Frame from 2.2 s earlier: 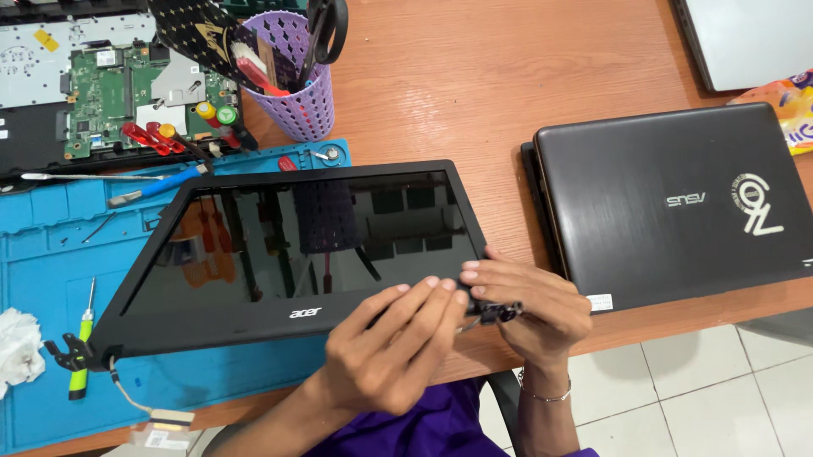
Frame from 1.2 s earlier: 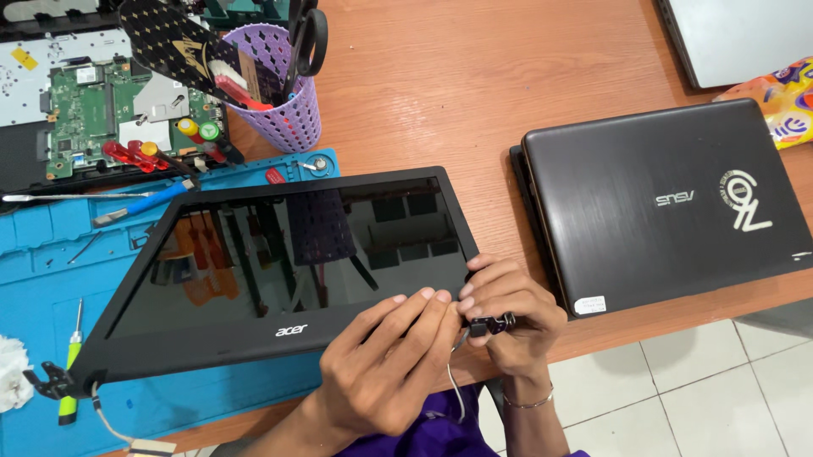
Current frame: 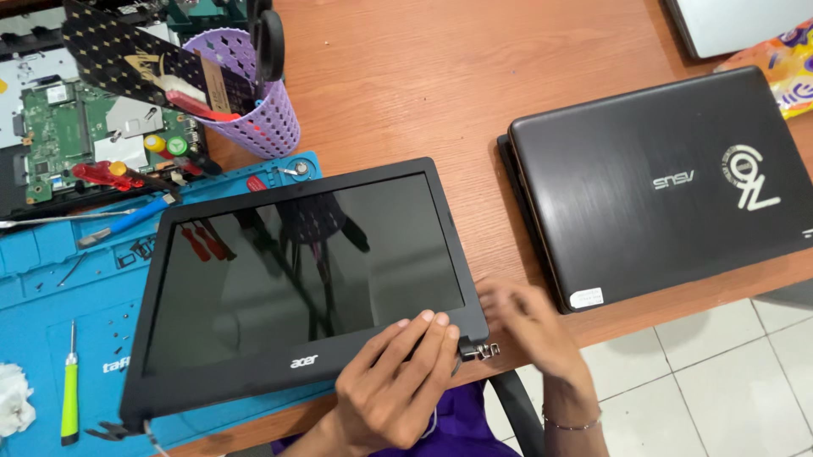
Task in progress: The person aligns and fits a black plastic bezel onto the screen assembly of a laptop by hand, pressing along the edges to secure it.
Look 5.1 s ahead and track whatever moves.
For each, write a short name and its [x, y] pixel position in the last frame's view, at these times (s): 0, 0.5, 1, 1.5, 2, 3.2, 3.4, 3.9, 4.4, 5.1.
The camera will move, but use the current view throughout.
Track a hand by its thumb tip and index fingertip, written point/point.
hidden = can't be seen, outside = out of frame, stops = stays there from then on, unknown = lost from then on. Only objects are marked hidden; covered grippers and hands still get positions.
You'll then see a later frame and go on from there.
black Acer laptop screen assembly with bezel: [300, 275] [316, 271] [322, 277] [320, 270] [316, 274] [318, 277] [317, 281] [317, 281] [326, 284] [327, 283]
left hand: [450, 344]/[450, 327] [452, 349]/[449, 328] [446, 350]/[447, 330] [446, 350]/[445, 329] [449, 350]/[442, 329] [440, 338]/[441, 323] [444, 347]/[441, 324] [408, 189]/[404, 159] [430, 171]/[418, 167] [435, 172]/[425, 171]
right hand: [498, 286]/[484, 304] [469, 301]/[481, 329] [483, 300]/[486, 349] [467, 309]/[479, 337] [452, 280]/[471, 299] [437, 215]/[439, 219] [434, 212]/[436, 217] [435, 208]/[436, 216] [432, 196]/[428, 195] [434, 188]/[433, 190]

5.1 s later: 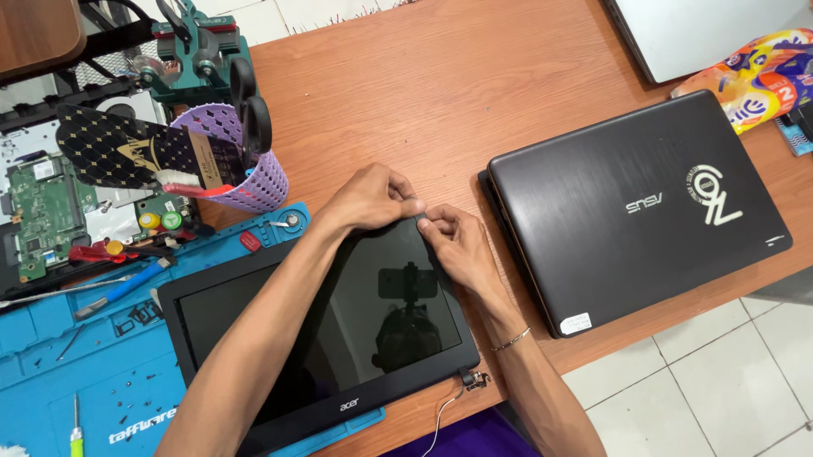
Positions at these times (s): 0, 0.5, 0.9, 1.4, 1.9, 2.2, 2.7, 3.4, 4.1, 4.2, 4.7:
left hand: [421, 207]/[411, 205] [422, 202]/[415, 204] [419, 200]/[413, 205] [412, 213]/[405, 218] [400, 215]/[396, 222] [390, 219]/[381, 226] [409, 223]/[393, 231] [358, 228]/[357, 231] [328, 234]/[323, 240] [325, 235]/[320, 239] [323, 245]/[316, 248]

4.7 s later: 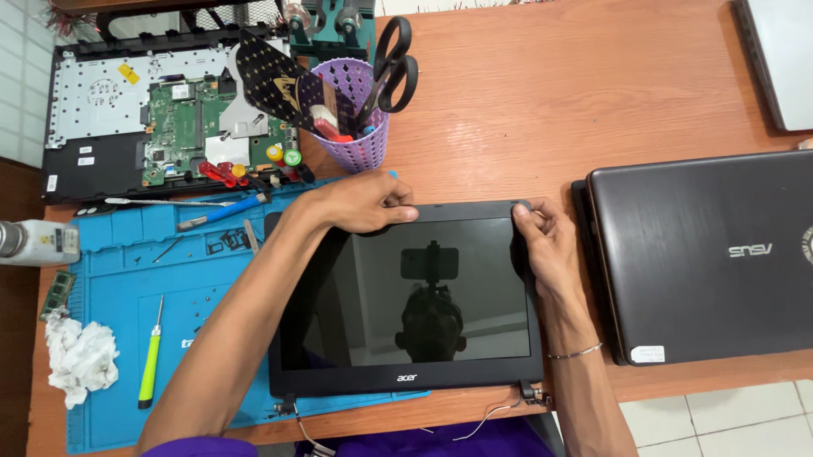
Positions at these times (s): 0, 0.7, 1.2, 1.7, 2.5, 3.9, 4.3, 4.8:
left hand: [413, 215]/[403, 217] [480, 210]/[462, 214] [471, 213]/[461, 207] [410, 219]/[402, 218] [373, 227]/[362, 226] [285, 223]/[291, 233] [277, 229]/[286, 230] [316, 235]/[302, 237]

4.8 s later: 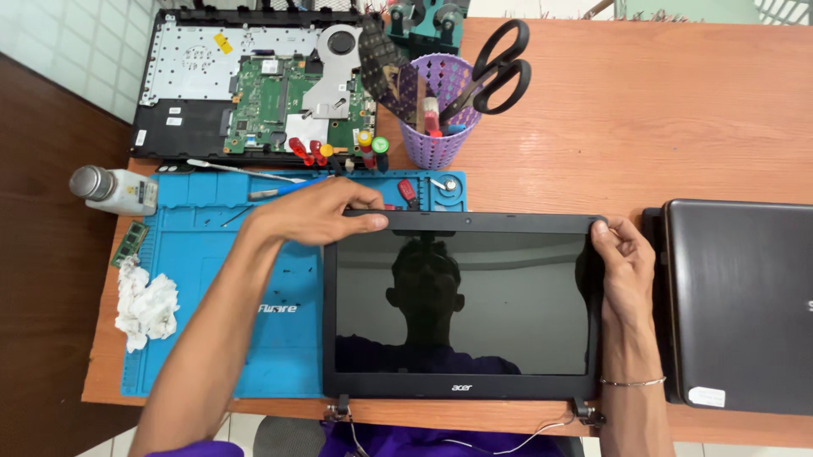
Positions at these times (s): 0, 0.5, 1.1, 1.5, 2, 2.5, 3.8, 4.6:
black Acer laptop screen assembly with bezel: [462, 302] [465, 300] [464, 300] [465, 291] [459, 293] [462, 296] [475, 282] [468, 299]
left hand: [386, 225]/[368, 225] [428, 228]/[394, 218] [512, 222]/[482, 224] [557, 210]/[529, 217] [571, 212]/[545, 217] [535, 206]/[510, 217] [484, 187]/[452, 202] [412, 210]/[396, 216]
right hand: [596, 225]/[592, 229] [595, 226]/[590, 231] [596, 224]/[585, 228] [593, 222]/[581, 224] [586, 221]/[578, 222] [592, 269]/[581, 261] [601, 355]/[586, 342] [604, 308]/[588, 310]

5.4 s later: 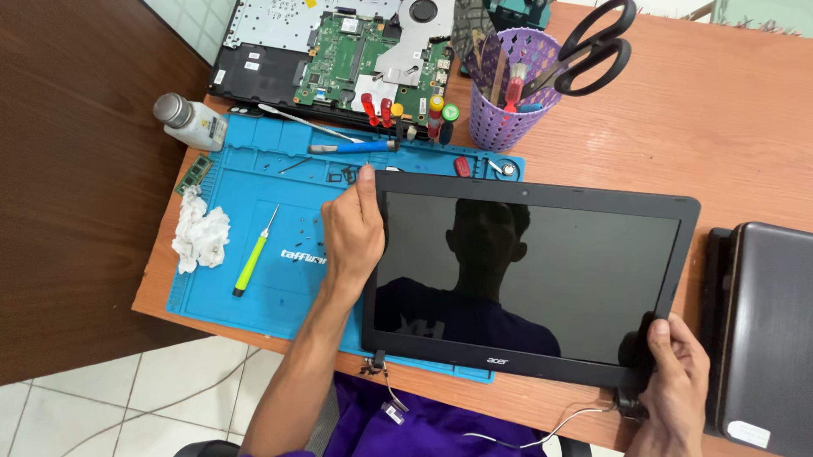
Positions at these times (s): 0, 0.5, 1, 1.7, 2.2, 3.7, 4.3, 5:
black Acer laptop screen assembly with bezel: [513, 277] [512, 279] [519, 279] [535, 287] [537, 275] [513, 274] stops
left hand: [365, 171]/[368, 216] [361, 204]/[368, 244] [358, 244]/[369, 278] [373, 265]/[375, 293] [377, 270]/[374, 297] [367, 348]/[369, 334] [362, 348]/[363, 335] [367, 351]/[370, 340]
right hand: [657, 324]/[638, 314] [657, 322]/[639, 311] [663, 328]/[647, 315] [675, 351]/[652, 350] [675, 352]/[654, 350] [665, 336]/[637, 319] [673, 419]/[669, 382] [607, 413]/[613, 389]

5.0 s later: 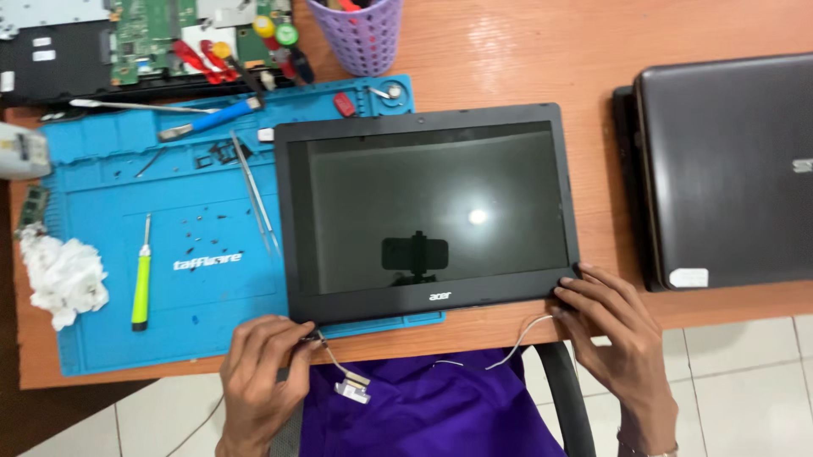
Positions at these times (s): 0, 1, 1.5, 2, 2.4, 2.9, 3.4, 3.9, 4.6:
left hand: [309, 338]/[304, 327] [291, 278]/[282, 269] [305, 258]/[278, 271] [399, 206]/[326, 169] [473, 213]/[440, 163] [539, 215]/[518, 167] [548, 255]/[556, 201] [537, 314]/[541, 259] [514, 276]/[513, 224]
right hand: [559, 311]/[557, 287] [490, 321]/[479, 284] [480, 308]/[472, 245] [544, 235]/[549, 185] [559, 230]/[560, 182] [579, 226]/[582, 170] [580, 224]/[604, 163] [581, 223]/[602, 162] [575, 224]/[594, 164]

